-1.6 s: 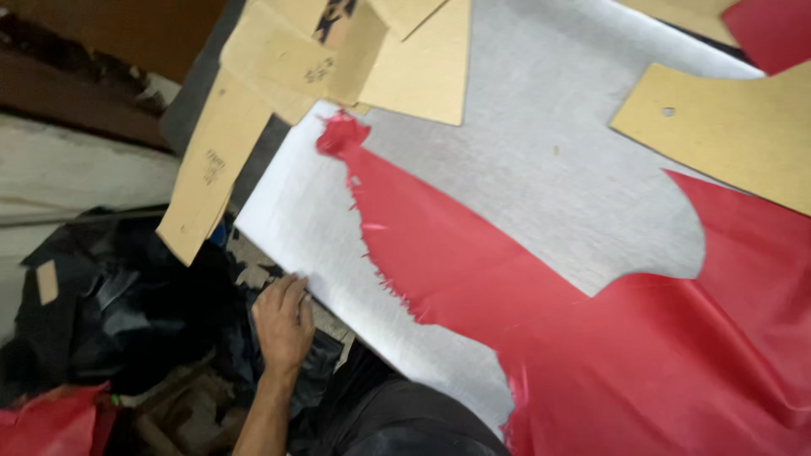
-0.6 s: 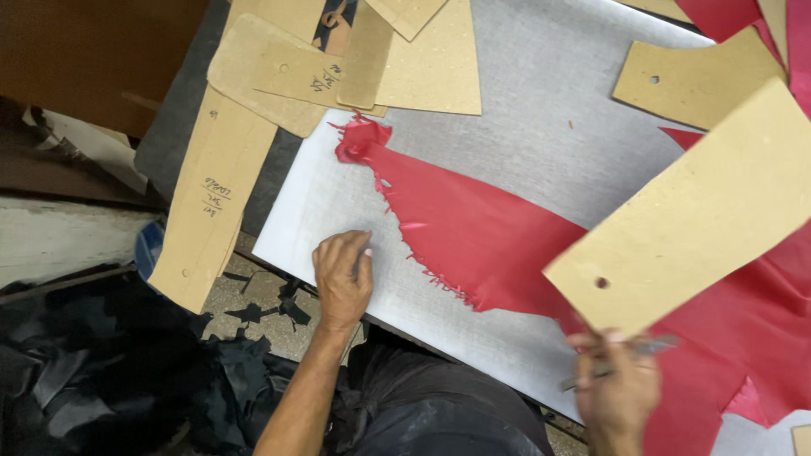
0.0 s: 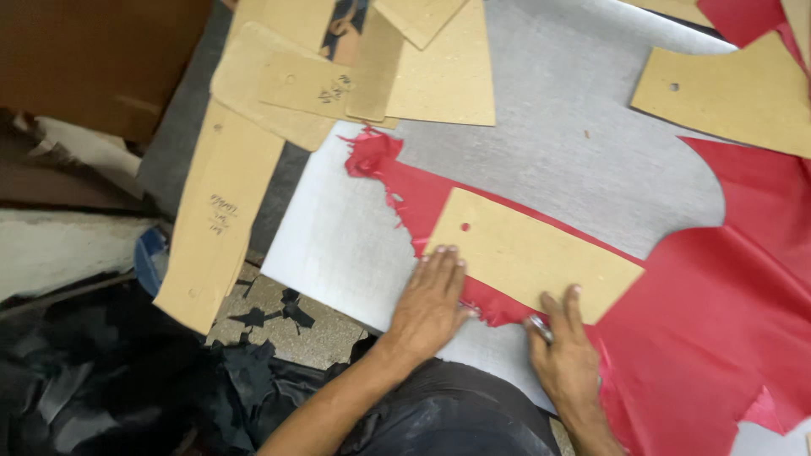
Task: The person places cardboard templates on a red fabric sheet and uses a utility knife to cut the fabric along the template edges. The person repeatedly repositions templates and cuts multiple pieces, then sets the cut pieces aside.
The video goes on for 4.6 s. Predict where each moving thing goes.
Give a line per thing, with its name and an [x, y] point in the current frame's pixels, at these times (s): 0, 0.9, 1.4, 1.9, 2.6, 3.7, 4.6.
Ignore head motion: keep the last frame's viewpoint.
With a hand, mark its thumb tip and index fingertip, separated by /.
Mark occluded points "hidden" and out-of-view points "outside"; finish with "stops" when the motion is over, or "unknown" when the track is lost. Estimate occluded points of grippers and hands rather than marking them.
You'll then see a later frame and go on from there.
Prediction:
tapered cardboard template with hole: [532, 256] [547, 262] [541, 255] [552, 262] [537, 262] [541, 257] [528, 267]
metal utility knife: [542, 331] [570, 335] [537, 309] [477, 261] [616, 340] [530, 225] [664, 294]
left hand: [475, 315]/[462, 262] [484, 316]/[477, 268] [416, 257]/[402, 245] [419, 252]/[409, 250] [467, 268]/[450, 239] [532, 287]/[501, 229] [529, 291]/[530, 246]
right hand: [534, 320]/[553, 295] [566, 330]/[577, 305] [528, 300]/[534, 272] [466, 269]/[479, 230] [593, 330]/[611, 310] [548, 242]/[540, 221] [678, 320]/[667, 289]

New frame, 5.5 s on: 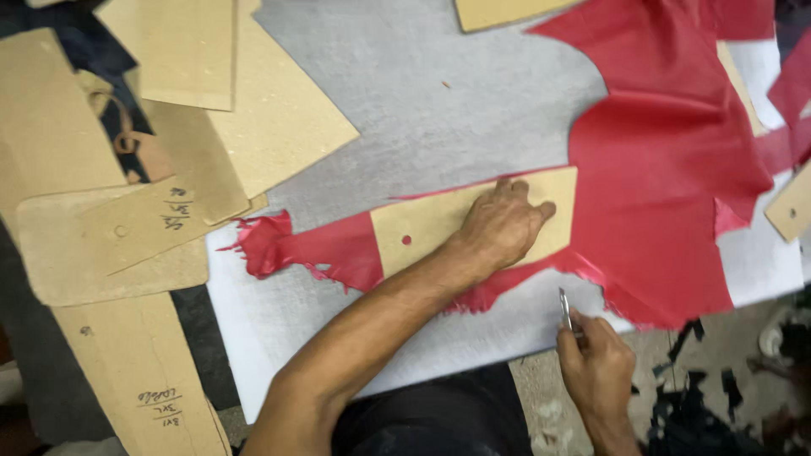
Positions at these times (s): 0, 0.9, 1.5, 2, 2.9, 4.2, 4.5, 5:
tapered cardboard template with hole: [475, 225] [493, 223] [489, 219] [461, 228] [339, 101] stops
metal utility knife: [566, 312] [417, 327] [454, 282] [617, 228] [559, 180] [533, 196] [552, 155] [452, 239]
red leather panel: hidden hidden hidden hidden [429, 226] [404, 199] [404, 199] [463, 173]
pink-red leather panel with white marking: hidden hidden hidden hidden outside [581, 106] [536, 117] [463, 166]
left hand: [525, 220]/[541, 204] [454, 208]/[469, 204] [419, 227]/[464, 204] [416, 270]/[449, 215] [369, 229]/[352, 226] [459, 212]/[445, 190] [487, 181]/[447, 158] [399, 206]/[372, 204]
right hand: [559, 323]/[566, 309] [421, 338]/[418, 320] [440, 299]/[418, 279] [608, 251]/[581, 231] [554, 171]/[563, 167] [531, 198]/[516, 204] [568, 168]/[550, 139] [464, 227]/[440, 200]

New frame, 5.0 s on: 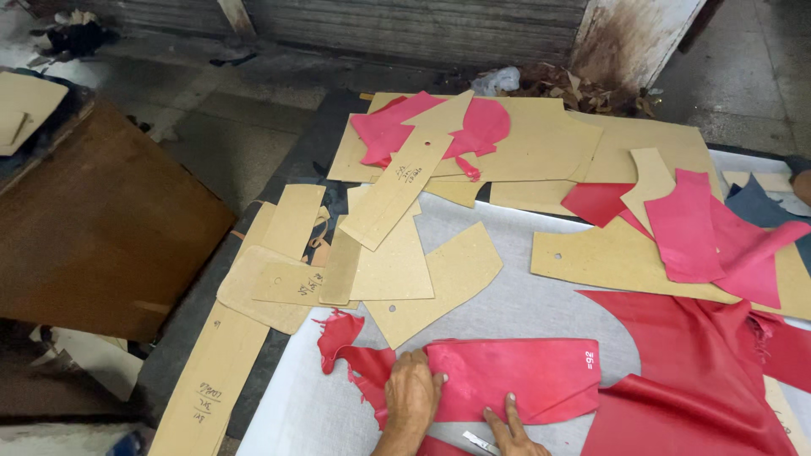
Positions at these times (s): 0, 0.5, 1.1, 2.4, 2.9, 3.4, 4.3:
large red leather sheet: [691, 380] [691, 380] [691, 380] hidden hidden hidden [668, 452]
tapered cardboard template with hole: [441, 281] [441, 281] [441, 281] [429, 286] outside outside hidden
metal utility knife: [480, 443] outside outside hidden hidden hidden outside
red leather panel: [513, 385] [564, 388] outside hidden hidden hidden outside
pink-red leather panel with white marking: [513, 377] [567, 379] outside hidden hidden hidden outside
ragged red leather offcut: [365, 374] [365, 374] [365, 374] [365, 374] [365, 374] [365, 374] [374, 410]
left hand: [442, 375]/[423, 360] [552, 362]/[557, 335] outside [398, 315]/[398, 303] outside outside [371, 431]/[365, 430]
right hand: [496, 439]/[484, 399] outside outside unknown

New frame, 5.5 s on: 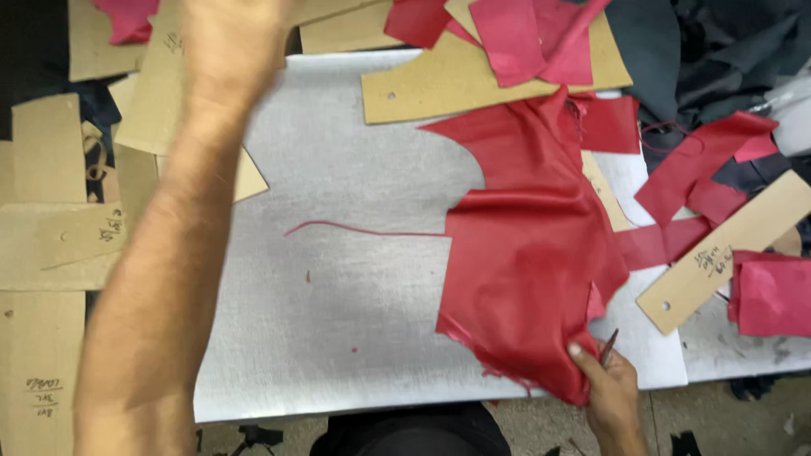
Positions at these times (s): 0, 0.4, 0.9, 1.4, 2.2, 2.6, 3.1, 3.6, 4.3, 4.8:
large red leather sheet: [526, 241] [457, 267] [334, 325] outside [360, 266] [372, 259] [367, 295] [355, 300] [377, 291] [370, 288]
metal utility knife: [608, 347] [517, 300] [397, 238] [701, 447] [568, 245] [513, 255] [538, 289] [542, 291] [566, 249] [605, 249]
left hand: [359, 67]/[337, 67] [376, 318]/[416, 313] [197, 380]/[175, 356] outside/[406, 447] [193, 313]/[142, 302] [202, 327]/[187, 335] [174, 353]/[171, 355] [281, 235]/[261, 219] [350, 325]/[318, 274] [541, 293]/[527, 235]
right hand: [573, 344]/[567, 333] [387, 438]/[370, 396] [390, 258]/[408, 247] [657, 431]/[681, 445] [558, 249]/[571, 242] [513, 257]/[535, 269] [537, 294]/[552, 304] [537, 292]/[556, 287] [576, 251]/[580, 254] [594, 245]/[606, 247]

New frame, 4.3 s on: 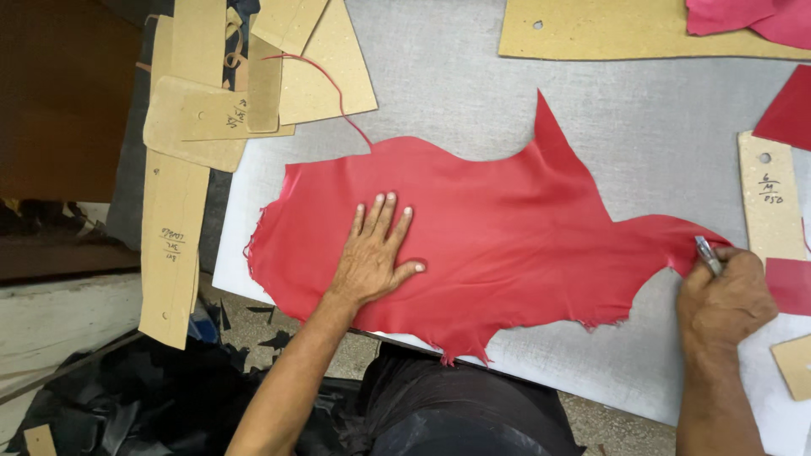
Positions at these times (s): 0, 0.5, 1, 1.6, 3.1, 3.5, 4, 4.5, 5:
large red leather sheet: [463, 241] [456, 236] [460, 242] [451, 243] [443, 243] [444, 251] [444, 251] [443, 247] [448, 239]
metal utility knife: [708, 257] [772, 272] [731, 259] stops
left hand: [427, 266]/[409, 207] [653, 298]/[660, 226] [412, 224]/[397, 172] [392, 237]/[378, 180] [373, 225]/[356, 165] [372, 234]/[356, 174] [370, 237]/[354, 180] [413, 164]/[389, 143] [429, 153]/[422, 147]
right hand: [718, 263]/[721, 268] [750, 263]/[768, 269] [595, 287]/[608, 259] [522, 167]/[555, 108] [588, 275]/[625, 238] [583, 285]/[622, 248] [586, 289]/[626, 261] [484, 262]/[507, 218] [433, 278]/[446, 228]

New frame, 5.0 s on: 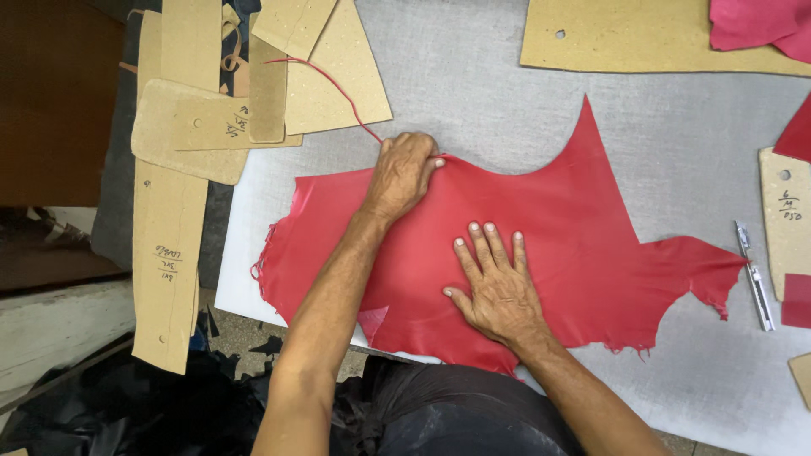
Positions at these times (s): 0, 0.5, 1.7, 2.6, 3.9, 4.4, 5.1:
large red leather sheet: [469, 253] [467, 260] [464, 257] [449, 247] [472, 243] stops
left hand: [443, 160]/[435, 155] [444, 167]/[434, 163] [426, 147]/[425, 142] [490, 209]/[480, 174] [418, 363]/[436, 326] unknown
right hand: [448, 290]/[461, 239] [459, 274]/[462, 221] [603, 199]/[617, 154] [433, 325]/[450, 261] [657, 256]/[691, 240] [662, 252]/[694, 240] [654, 255]/[694, 237]

